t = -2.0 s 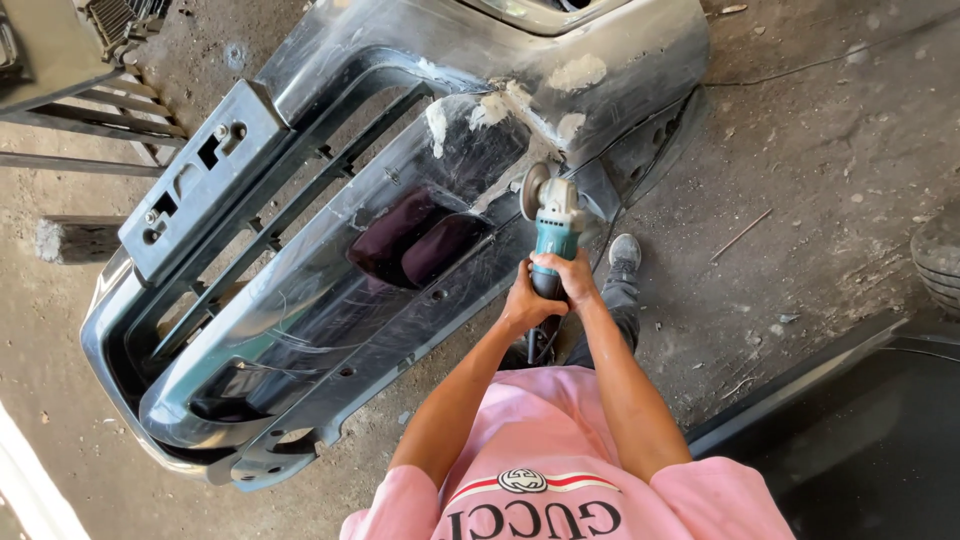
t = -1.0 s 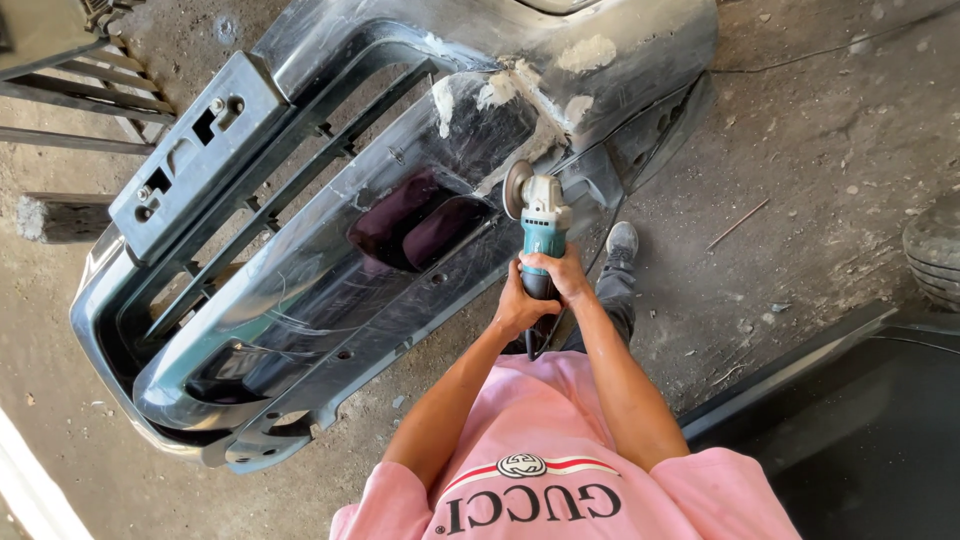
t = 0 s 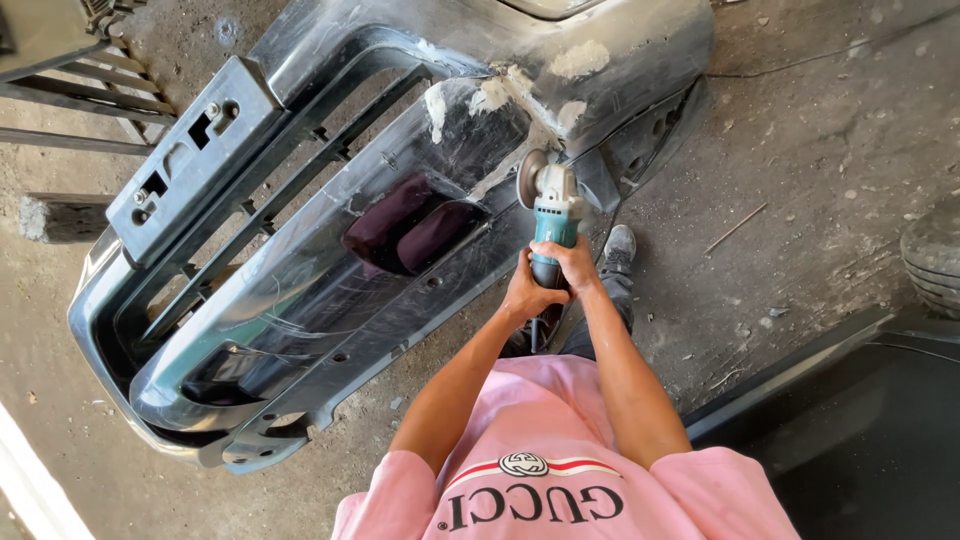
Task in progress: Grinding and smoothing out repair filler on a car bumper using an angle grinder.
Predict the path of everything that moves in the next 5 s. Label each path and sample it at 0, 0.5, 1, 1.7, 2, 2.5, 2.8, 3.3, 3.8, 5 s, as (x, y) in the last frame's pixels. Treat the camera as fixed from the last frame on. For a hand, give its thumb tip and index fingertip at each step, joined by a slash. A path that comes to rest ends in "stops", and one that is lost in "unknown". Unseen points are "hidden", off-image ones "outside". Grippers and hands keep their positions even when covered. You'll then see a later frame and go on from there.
teal angle grinder: (554, 224) (545, 231) (527, 249) (556, 210) (546, 218) (516, 238) (515, 232) (561, 203) (531, 233) (515, 254)
left hand: (568, 296)/(539, 248) (562, 306)/(534, 259) (553, 316)/(520, 269) (574, 288)/(549, 241) (564, 292)/(535, 243) (544, 308)/(516, 263) (544, 302)/(516, 256) (574, 279)/(550, 231) (553, 305)/(523, 253) (547, 320)/(519, 275)
right hand: (538, 248)/(537, 240) (533, 255)/(530, 248) (517, 274)/(517, 265) (542, 235)/(544, 225) (531, 242)/(531, 234) (504, 266)/(506, 256) (503, 261)/(505, 247) (541, 228)/(544, 218) (517, 257)/(518, 247) (504, 280)/(509, 263)

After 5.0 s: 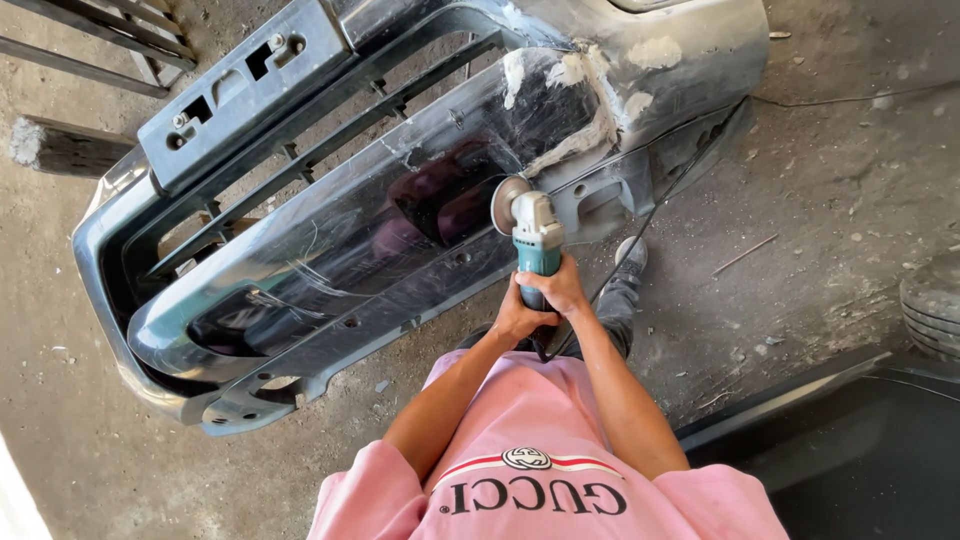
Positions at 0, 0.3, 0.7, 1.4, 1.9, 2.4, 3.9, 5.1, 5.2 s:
teal angle grinder: (535, 249) (533, 237) (533, 232) (528, 241) (543, 237) (536, 244) (528, 241) (562, 236) (564, 234)
left hand: (559, 320)/(535, 272) (556, 310)/(534, 261) (557, 305)/(539, 260) (555, 313)/(539, 271) (558, 311)/(540, 264) (552, 317)/(533, 269) (548, 314)/(525, 261) (565, 307)/(533, 253) (568, 303)/(541, 253)
right hand: (522, 274)/(528, 258) (516, 267)/(525, 247) (518, 262)/(527, 243) (515, 270)/(525, 248) (526, 262)/(532, 247) (519, 273)/(524, 257) (513, 269)/(519, 252) (545, 256)/(547, 246) (548, 253)/(549, 244)

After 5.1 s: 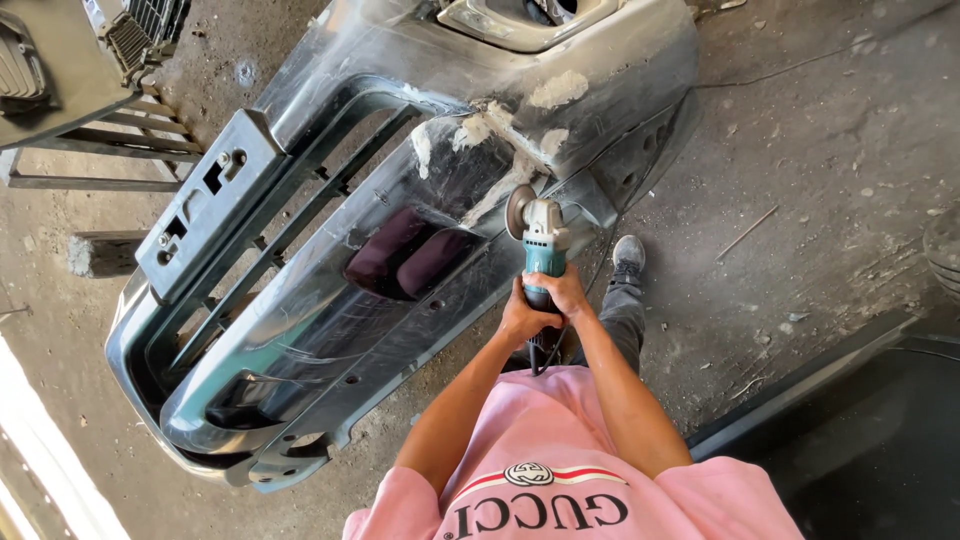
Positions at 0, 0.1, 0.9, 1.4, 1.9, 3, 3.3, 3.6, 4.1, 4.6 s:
teal angle grinder: (543, 252) (544, 250) (551, 229) (599, 144) (619, 78) outside outside outside outside outside
left hand: (560, 321)/(521, 273) (562, 317)/(529, 271) (579, 299)/(537, 259) (649, 214)/(607, 185) (678, 130)/(640, 118) outside (757, 5)/outside (770, 1)/outside (791, 7)/(738, 6) outside
right hand: (529, 276)/(531, 265) (531, 272)/(532, 263) (542, 252)/(540, 244) (593, 180)/(594, 172) (611, 102)/(617, 97) outside outside outside outside outside

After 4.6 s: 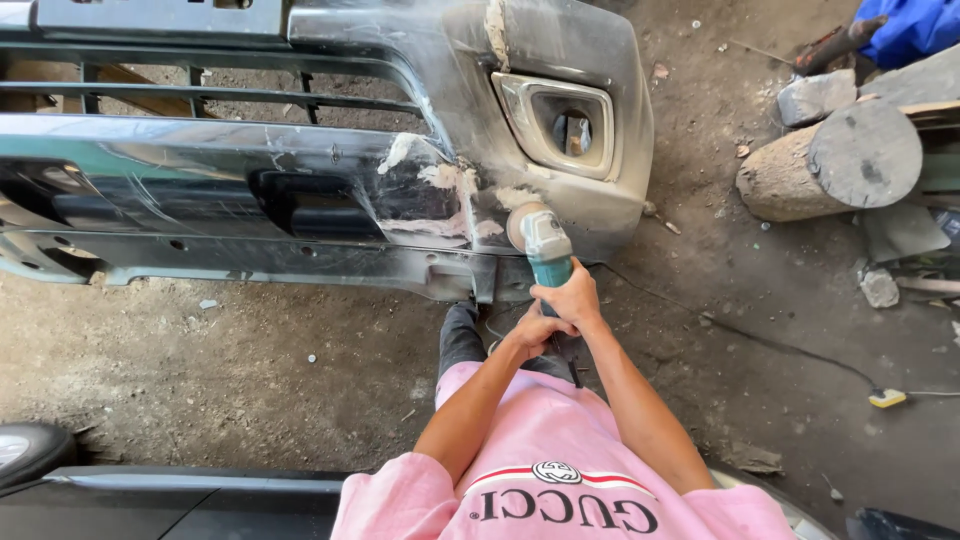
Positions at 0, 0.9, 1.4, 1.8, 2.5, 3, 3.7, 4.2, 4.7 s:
teal angle grinder: (549, 260) (895, 62) (669, 28) (528, 111) (502, 138) (499, 129) (503, 147) (505, 102) (504, 140)
left hand: (574, 330)/(573, 297) (696, 292)/(665, 272) (623, 209)/(605, 223) (549, 131)/(559, 123) (530, 137)/(536, 137) (526, 127)/(531, 125) (528, 144)/(533, 140) (524, 102)/(531, 109) (530, 130)/(537, 136)
right hand: (537, 286)/(557, 265) (865, 95)/(859, 73) (679, 65)/(672, 48) (540, 137)/(534, 119) (514, 156)/(506, 131) (512, 148)/(503, 123) (520, 163)/(510, 138) (516, 128)/(509, 103) (518, 156)/(508, 131)

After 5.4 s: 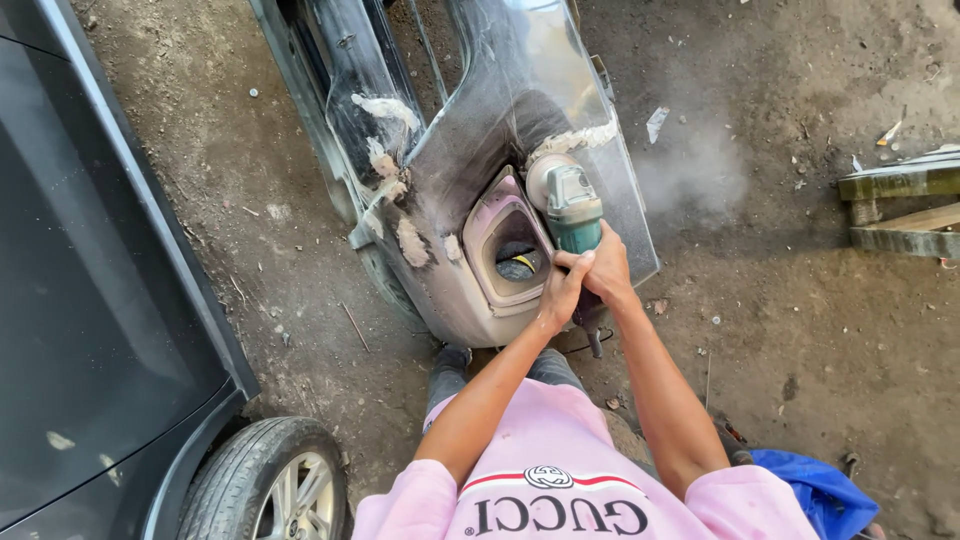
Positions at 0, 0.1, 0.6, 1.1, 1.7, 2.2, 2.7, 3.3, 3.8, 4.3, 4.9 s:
teal angle grinder: (574, 225) (574, 224) (589, 212) (626, 199) (617, 207) (572, 232) (589, 222) (566, 259) (590, 232) (628, 187) (634, 182)
left hand: (584, 257)/(580, 252) (588, 258)/(583, 254) (600, 241)/(596, 242) (641, 227)/(618, 235) (622, 233)/(611, 240) (593, 261)/(582, 263) (606, 252)/(583, 254) (577, 284)/(569, 283) (604, 262)/(583, 261) (643, 215)/(622, 219) (659, 215)/(627, 212)
right hand: (556, 256)/(579, 230) (558, 256)/(582, 229) (571, 243)/(595, 216) (603, 226)/(620, 206) (592, 237)/(609, 214) (557, 264)/(575, 236) (565, 250)/(583, 228) (540, 285)/(559, 263) (566, 259)/(584, 239) (612, 213)/(628, 193) (630, 209)/(637, 186)

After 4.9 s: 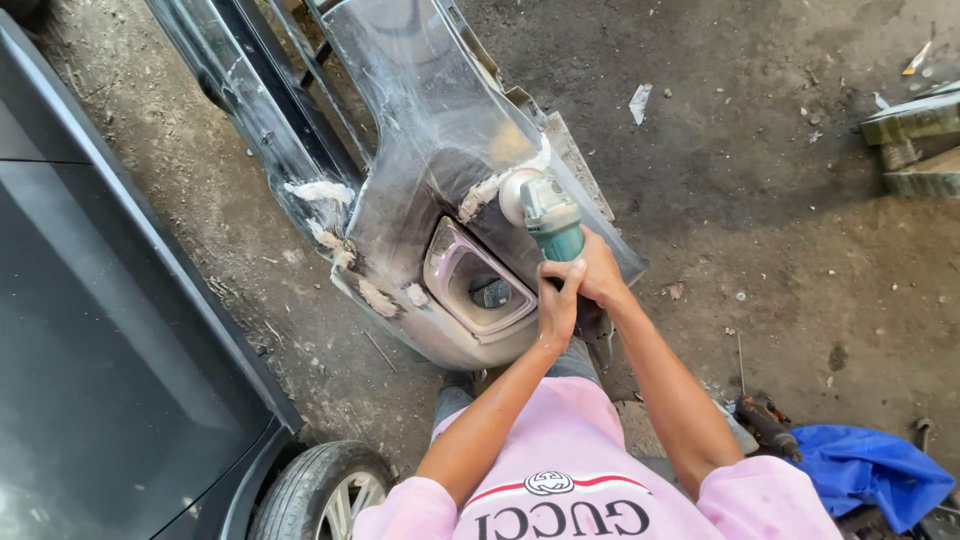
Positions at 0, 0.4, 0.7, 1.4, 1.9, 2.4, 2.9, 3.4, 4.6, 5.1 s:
teal angle grinder: (557, 233) (591, 214) (585, 218) (573, 215) (572, 214) (556, 213) (561, 213) (573, 230) (595, 219) (583, 224)
left hand: (581, 266)/(565, 258) (600, 243)/(591, 240) (594, 249)/(592, 246) (587, 253)/(587, 250) (579, 248)/(580, 250) (569, 246)/(576, 246) (568, 241)/(573, 241) (582, 265)/(580, 266) (600, 252)/(601, 253) (592, 258)/(597, 258)
right hand: (546, 265)/(562, 235) (571, 244)/(592, 219) (566, 244)/(592, 222) (558, 245)/(583, 221) (555, 246)/(580, 217) (547, 247)/(577, 213) (550, 243)/(573, 209) (555, 257)/(581, 233) (575, 251)/(603, 226) (567, 257)/(594, 226)

